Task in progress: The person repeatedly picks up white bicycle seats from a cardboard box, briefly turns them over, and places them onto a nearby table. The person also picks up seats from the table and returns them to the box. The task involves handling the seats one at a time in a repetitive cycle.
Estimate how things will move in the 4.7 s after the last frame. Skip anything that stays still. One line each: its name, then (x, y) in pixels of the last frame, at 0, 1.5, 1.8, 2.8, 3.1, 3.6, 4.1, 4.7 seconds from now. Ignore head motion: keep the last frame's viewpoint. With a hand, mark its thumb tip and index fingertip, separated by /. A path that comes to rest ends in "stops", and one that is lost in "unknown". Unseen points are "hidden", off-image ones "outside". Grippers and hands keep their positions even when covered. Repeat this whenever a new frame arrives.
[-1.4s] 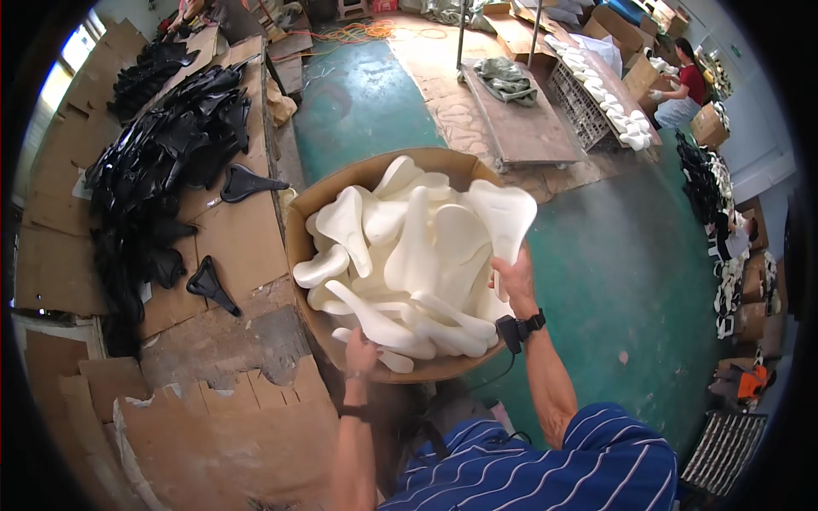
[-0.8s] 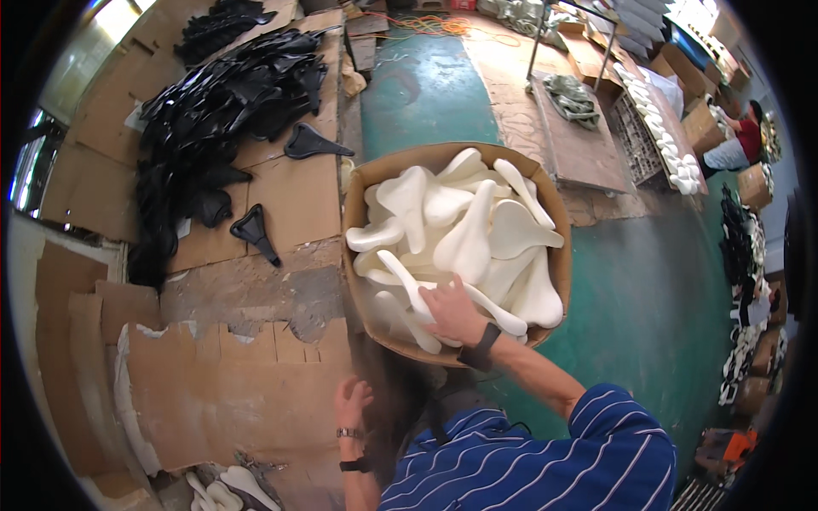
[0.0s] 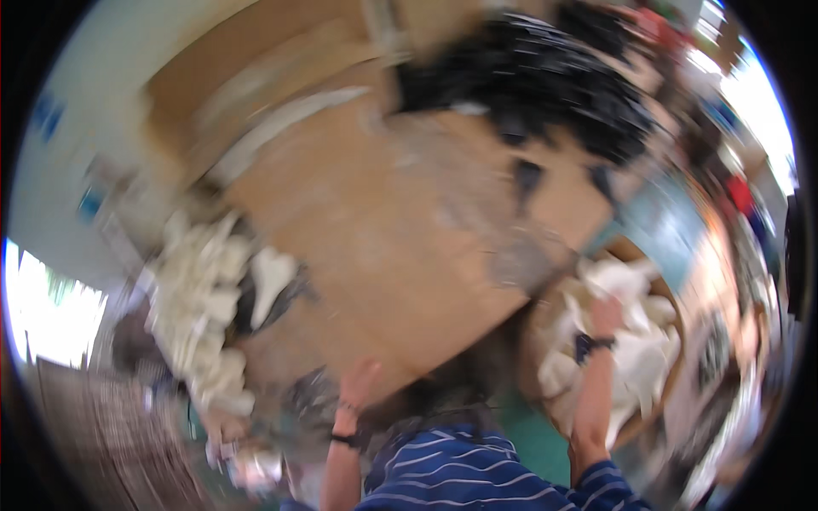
bunch of white foam bicycle seats: (198, 287) (175, 273) (194, 281) (277, 322) (303, 328) (301, 325) (302, 329) (297, 335)
left hand: (377, 364)/(376, 357) (189, 312)/(167, 299) (194, 310)/(170, 299) (276, 365)/(252, 343) (310, 370)/(285, 342) (293, 325)/(298, 319) (292, 322)/(299, 320) (298, 334)/(301, 330)
right hand: (600, 300)/(620, 291) (257, 257)/(266, 247) (250, 257)/(259, 245) (331, 338)/(334, 326) (362, 337)/(359, 314) (317, 363)/(311, 334) (324, 346)/(326, 326) (331, 361)/(309, 339)

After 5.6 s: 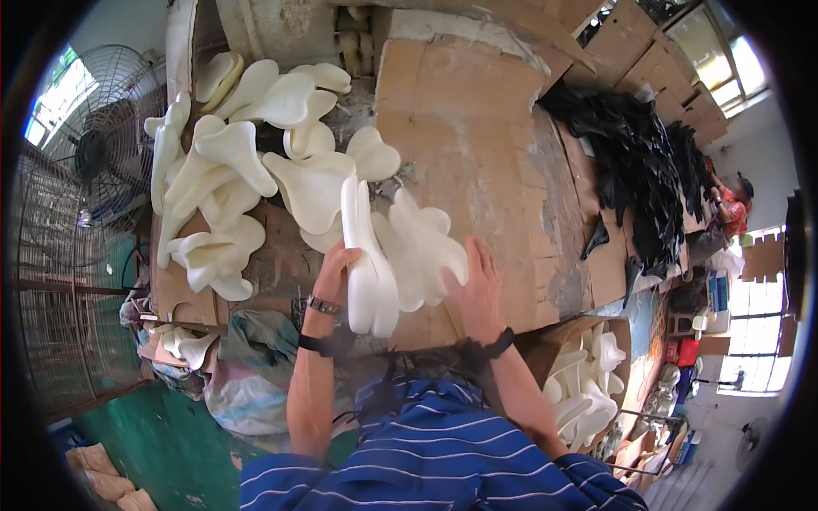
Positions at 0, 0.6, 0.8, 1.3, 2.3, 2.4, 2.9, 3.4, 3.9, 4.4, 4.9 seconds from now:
white foam bicycle seat: (362, 266) (364, 287) (369, 288) (368, 289) (366, 287) (365, 288) (370, 293) (413, 311) (406, 323) (404, 325) (400, 317)
white foam bicycle seat: (380, 266) (428, 268) (431, 269) (442, 268) (458, 261) (463, 261) (463, 261) (465, 286) (468, 315) (470, 322) (461, 323)
left hand: (355, 250)/(372, 239) (360, 260)/(392, 262) (364, 263)/(397, 266) (360, 262)/(398, 257) (355, 263)/(396, 255) (358, 267)/(395, 260) (367, 271)/(401, 264) (439, 284)/(429, 247) (430, 252)/(434, 250) (431, 249)/(438, 252) (425, 273)/(427, 228)
right hand: (440, 278)/(459, 247) (447, 307)/(449, 284) (451, 308)/(455, 286) (466, 304)/(465, 283) (489, 292)/(485, 270) (494, 292)/(491, 271) (493, 303)/(490, 277) (443, 267)/(457, 223) (436, 275)/(446, 236) (437, 272)/(446, 237) (437, 262)/(451, 250)

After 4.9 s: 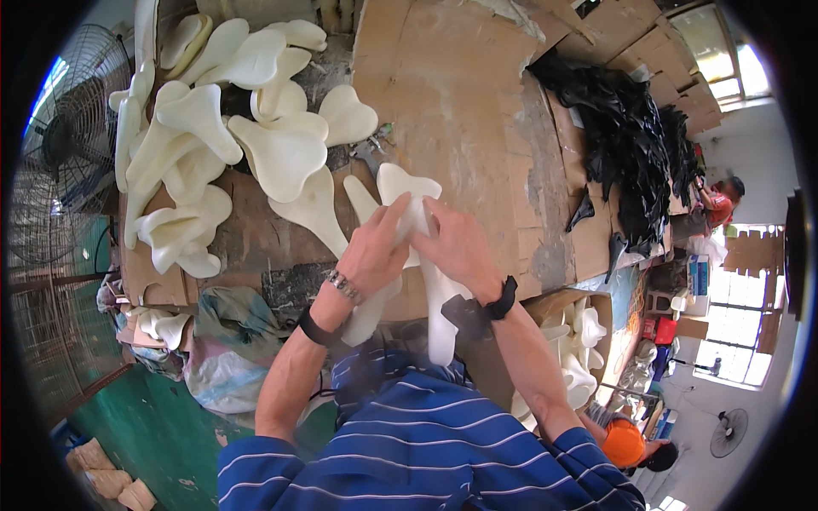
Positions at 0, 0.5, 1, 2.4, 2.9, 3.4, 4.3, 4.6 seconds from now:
bunch of white foam bicycle seats: (400, 202) (400, 202) (400, 202) (400, 202) (400, 202) (389, 202) (355, 185) (352, 188)
white foam bicycle seat: (374, 294) (380, 308) (380, 308) (345, 269) (294, 233) (313, 174) (282, 205) (297, 200)
white foam bicycle seat: (441, 300) (457, 312) (471, 315) (455, 258) (433, 257) (388, 251) hidden hidden
left hand: (401, 245)/(404, 195) (400, 246)/(411, 211) (409, 249)/(421, 217) (323, 218)/(324, 195) (260, 199)/(259, 200) (307, 208)/(291, 190) (261, 154)/(265, 165) (245, 141)/(262, 151)
right hand: (415, 233)/(430, 220) (422, 246)/(434, 243) (432, 250)/(437, 251) (433, 236)/(453, 195) (421, 221)/(441, 193) (364, 197)/(390, 186) (411, 222)/(411, 214) (413, 233)/(415, 219)

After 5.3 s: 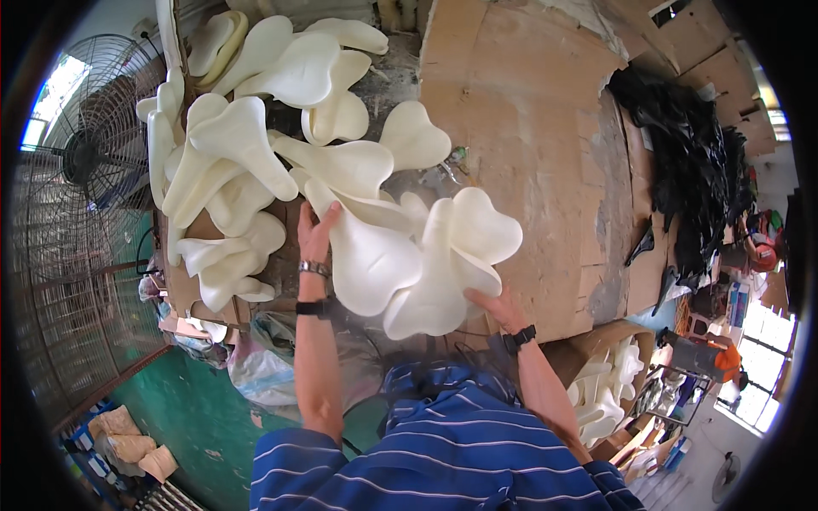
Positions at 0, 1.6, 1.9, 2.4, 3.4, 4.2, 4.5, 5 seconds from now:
bunch of white foam bicycle seats: (419, 259) (582, 351) (633, 403) (596, 399) hidden hidden hidden hidden
white foam bicycle seat: (364, 255) (518, 360) (607, 401) (563, 390) hidden hidden hidden hidden
white foam bicycle seat: hidden hidden hidden (590, 440) (631, 448) (618, 419) stops
white foam bicycle seat: hidden hidden hidden hidden (577, 432) (577, 432) (577, 432) (583, 458)
white foam bicycle seat: hidden hidden hidden hidden hidden (552, 444) (570, 456) (610, 483)
left hand: (334, 205)/(323, 200) (569, 290)/(564, 255) (655, 364)/(659, 338) (590, 370)/(593, 357) (610, 390)/(629, 389) (504, 332)/(510, 317) (575, 406)/(597, 406) (575, 372)/(588, 378)
right hand: (468, 293)/(470, 272) (583, 423)/(592, 399) (605, 454)/(610, 443) (570, 450)/(584, 453) (612, 457)/(625, 457) (545, 424)/(552, 428) (556, 450)/(558, 454) (566, 460)/(566, 458)

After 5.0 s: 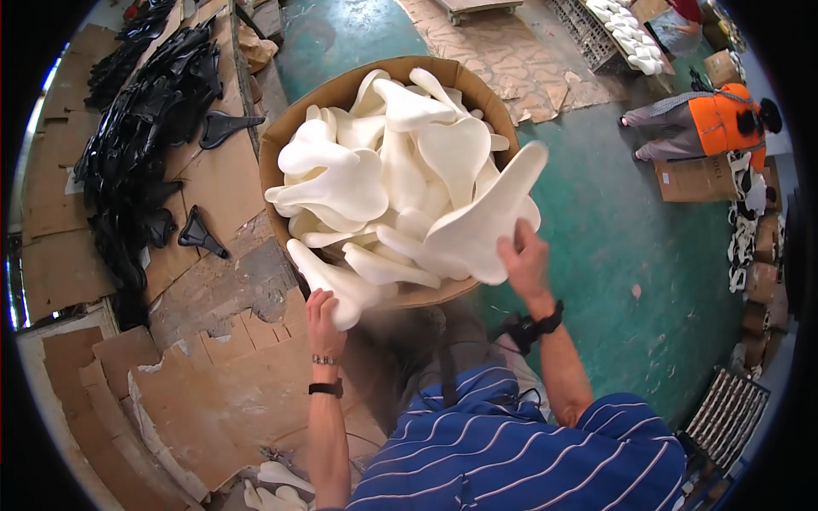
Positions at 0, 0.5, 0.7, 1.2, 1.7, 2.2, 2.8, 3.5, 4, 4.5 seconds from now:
white foam bicycle seat: (483, 224) (441, 216) (454, 211) stops
white foam bicycle seat: (336, 284) (344, 252) (352, 258) (346, 267) (330, 257) (330, 257) (330, 257) (330, 257) hidden hidden
white foam bicycle seat: (521, 215) (521, 215) (503, 198) (530, 190) (428, 260) (401, 273) (498, 111) (496, 119) stops
white foam bicycle seat: hidden hidden hidden (522, 204) (417, 266) (371, 304) (375, 294) (353, 61) (363, 84) (363, 84)
left hand: (343, 311)/(337, 298) (364, 292)/(347, 275) (374, 300)/(355, 277) (376, 304)/(357, 289) (392, 242)/(410, 234) (343, 274)/(373, 268) (346, 270)/(373, 266) (362, 94)/(361, 38) (356, 248)/(359, 224) (377, 243)/(372, 217)
right hand: (499, 240)/(501, 225) (464, 209)/(471, 185) (527, 208)/(542, 190) (564, 211)/(568, 201) (473, 279)/(467, 271) (456, 302)/(450, 283) (496, 130)/(503, 116) (505, 229)/(514, 210) (513, 210)/(516, 213) (523, 220)/(526, 217)

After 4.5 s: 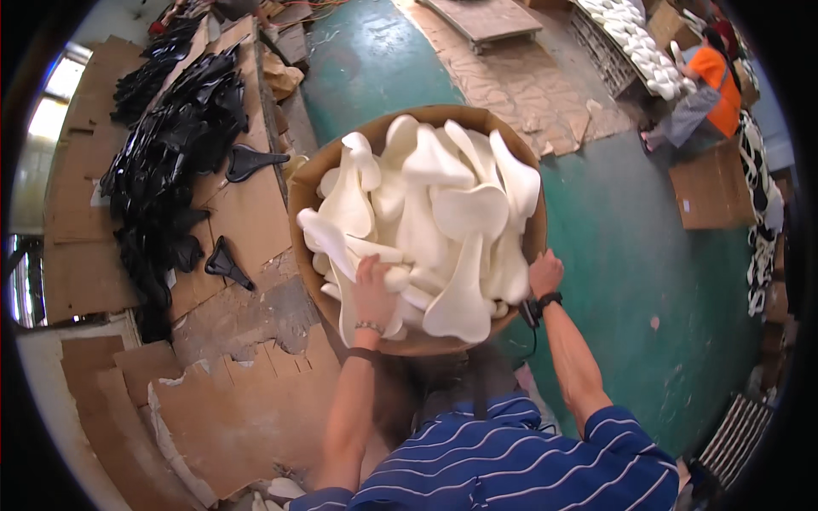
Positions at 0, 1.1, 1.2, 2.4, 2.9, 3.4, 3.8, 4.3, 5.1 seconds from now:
large open cardboard box: (417, 230) (415, 233) (413, 232) (331, 464) stops
bunch of white foam bicycle seats: hidden hidden hidden outside outside outside outside outside (348, 330)
left hand: (393, 291)/(388, 268) (398, 297)/(392, 277) (399, 296)/(391, 275) outside outside outside outside outside (377, 408)/(335, 380)
right hand: (536, 264)/(539, 261) (535, 256)/(541, 254) (536, 256)/(543, 252) (331, 473)/(327, 467) outside outside outside outside (416, 370)/(401, 358)

